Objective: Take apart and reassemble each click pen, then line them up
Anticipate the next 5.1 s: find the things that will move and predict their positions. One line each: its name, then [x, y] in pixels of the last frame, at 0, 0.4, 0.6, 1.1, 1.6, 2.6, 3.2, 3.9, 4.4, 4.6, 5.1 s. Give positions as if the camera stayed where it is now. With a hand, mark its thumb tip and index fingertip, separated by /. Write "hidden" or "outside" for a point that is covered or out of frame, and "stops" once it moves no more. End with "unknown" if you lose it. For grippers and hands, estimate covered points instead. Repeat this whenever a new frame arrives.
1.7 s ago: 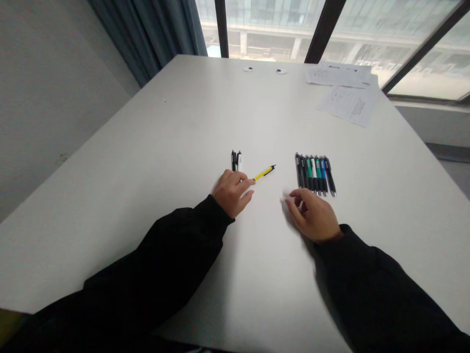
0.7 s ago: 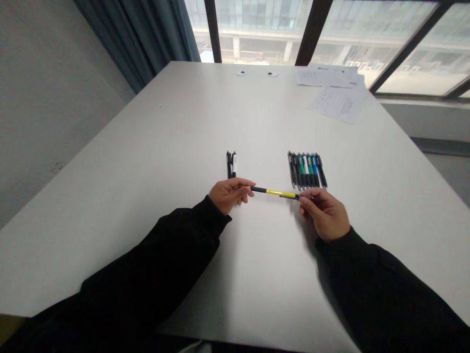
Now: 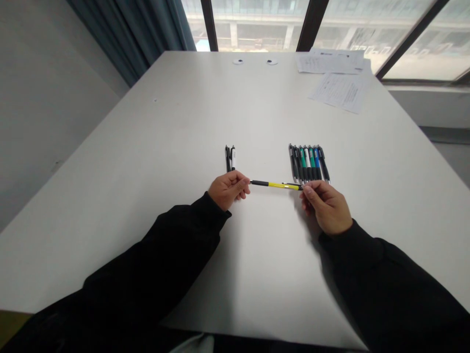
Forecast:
yellow click pen with black grip: [275, 184] [275, 188] [276, 189] [283, 214] [252, 200] [247, 218] [245, 214] [245, 212] stops
left hand: [251, 178]/[247, 186] [250, 177]/[245, 194] [250, 178]/[243, 198] [274, 232]/[278, 234] [278, 220]/[270, 210] [274, 215]/[256, 227] [271, 210]/[262, 228] [270, 208]/[268, 226] [270, 207]/[267, 227] [271, 207]/[268, 226] [273, 206]/[267, 230]
right hand: [304, 187]/[304, 192] [307, 186]/[306, 201] [306, 186]/[305, 203] [301, 187]/[303, 206] [280, 213]/[282, 226] [275, 226]/[283, 224] [278, 213]/[277, 222] [276, 219]/[276, 218] [277, 217]/[276, 217] [277, 219]/[280, 217] [280, 224]/[284, 225]

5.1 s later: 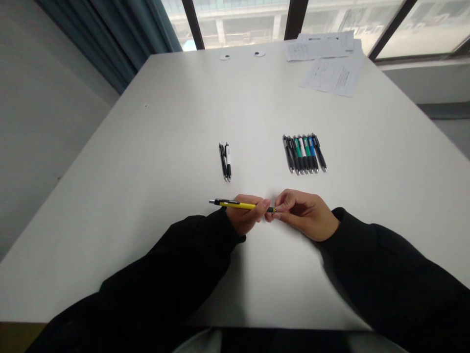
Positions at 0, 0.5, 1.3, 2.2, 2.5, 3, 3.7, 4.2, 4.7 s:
yellow click pen with black grip: [243, 205] [244, 207] [239, 199] [234, 197] [234, 197] [235, 197] [225, 186] [226, 187] [231, 189]
silver pen tip cone: [275, 210] [278, 208] [278, 196] stops
left hand: [271, 199]/[268, 223] [273, 204]/[274, 213] [267, 195]/[271, 204] [263, 194]/[263, 201] [264, 194]/[264, 202] [265, 193]/[265, 201] [247, 175]/[253, 186] [249, 177]/[254, 187] [256, 180]/[261, 191]
right hand: [280, 216]/[283, 216] [278, 213]/[281, 209] [281, 201]/[276, 193] [287, 202]/[286, 202] [285, 201]/[285, 199] [284, 201]/[286, 199] [294, 204]/[296, 205] [294, 202]/[294, 202] [292, 201]/[293, 198]

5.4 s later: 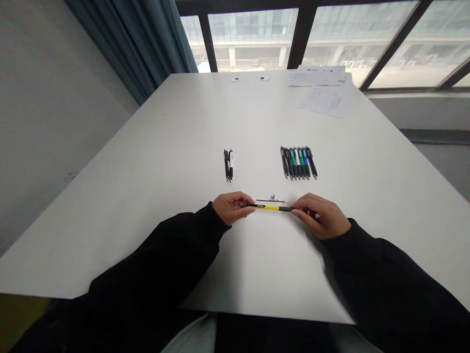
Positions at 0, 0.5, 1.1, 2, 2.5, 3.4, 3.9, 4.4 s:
yellow click pen with black grip: [270, 207] [271, 203] [274, 202] [274, 204] [275, 203] [275, 205] [275, 211] [268, 224]
left hand: [257, 210]/[254, 205] [255, 204]/[258, 199] [252, 202]/[254, 199] [250, 204]/[253, 203] [250, 203]/[251, 202] [253, 203]/[250, 201] [252, 199]/[251, 200] [278, 217]/[280, 220]
right hand: [295, 211]/[292, 209] [294, 206]/[292, 205] [295, 206]/[292, 201] [299, 209]/[296, 205] [298, 209]/[297, 204] [295, 209]/[295, 202] [297, 210]/[298, 210] [284, 204]/[283, 204]

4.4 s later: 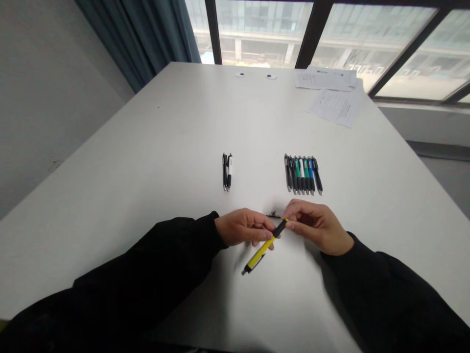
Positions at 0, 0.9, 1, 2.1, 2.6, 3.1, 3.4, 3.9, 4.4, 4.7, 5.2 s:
yellow click pen with black grip: [266, 246] [257, 241] [258, 239] [255, 244] [258, 243] [256, 242] [258, 241] [260, 238] [257, 243] stops
thin ink refill: [272, 217] [284, 208] [289, 206] [292, 217] hidden hidden hidden hidden hidden hidden hidden
small metal pen spring: hidden [274, 214] [274, 214] [274, 214] [274, 214] [274, 214] [274, 214] [278, 213] [285, 221] stops
left hand: [278, 240]/[280, 240] [264, 237]/[263, 238] [265, 238]/[264, 237] [268, 241]/[267, 246] [273, 243]/[270, 243] [273, 243]/[269, 242] [271, 239]/[268, 241] [269, 231]/[273, 229] [269, 240]/[269, 237] [269, 243]/[272, 240] [270, 243]/[273, 241]
right hand: [286, 224]/[285, 224] [300, 212]/[299, 212] [307, 211]/[307, 209] [310, 203]/[312, 211] [283, 221]/[285, 224] [281, 226]/[284, 229] [286, 221]/[285, 218] [279, 218]/[278, 215] [288, 218]/[289, 219] [295, 220]/[294, 217] [295, 220]/[291, 217]

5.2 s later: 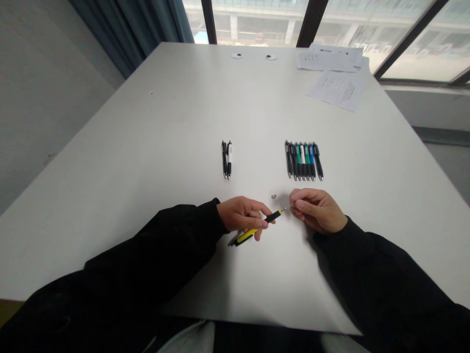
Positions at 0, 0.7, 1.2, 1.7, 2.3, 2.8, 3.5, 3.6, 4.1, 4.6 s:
silver pen tip cone: [274, 196] [274, 196] [274, 196] [274, 196] [274, 196] [282, 197] [280, 203] [280, 204] [281, 212] [280, 209]
left hand: [272, 226]/[274, 225] [273, 226]/[276, 225] [273, 224]/[276, 223] [274, 223]/[276, 224] [271, 219]/[273, 220] [270, 216]/[271, 219] [270, 218]/[272, 222] [270, 219]/[271, 222] stops
right hand: [296, 204]/[292, 202] [289, 210]/[284, 206] [284, 210]/[283, 209] [285, 210]/[283, 207] [282, 203]/[279, 191] [285, 198]/[279, 192] [281, 207]/[277, 203] [280, 208]/[277, 205] [274, 205]/[288, 221] [278, 203]/[287, 220]

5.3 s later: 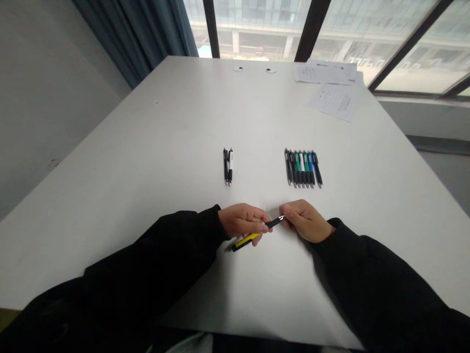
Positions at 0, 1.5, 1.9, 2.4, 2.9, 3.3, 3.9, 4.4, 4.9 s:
yellow click pen with black grip: [257, 233] [279, 217] [280, 217] [278, 218] [277, 220] [253, 189] [253, 188] [275, 169] [284, 167]
silver pen tip cone: [282, 218] [268, 245] [276, 249] [273, 249] [272, 250] hidden hidden hidden hidden
left hand: [272, 230]/[270, 234] [266, 243]/[283, 229] [280, 251]/[283, 235] [280, 247]/[281, 234] [279, 250]/[280, 236] [270, 208]/[262, 200] [270, 203]/[264, 201] [268, 196]/[261, 201] [267, 196]/[259, 204]
right hand: [282, 207]/[292, 229] [288, 187]/[286, 191] [286, 177]/[279, 194] [282, 182]/[282, 205] [280, 185]/[280, 205] [262, 213]/[276, 218] [263, 211]/[268, 215] [281, 186]/[286, 194] [282, 184]/[288, 193]

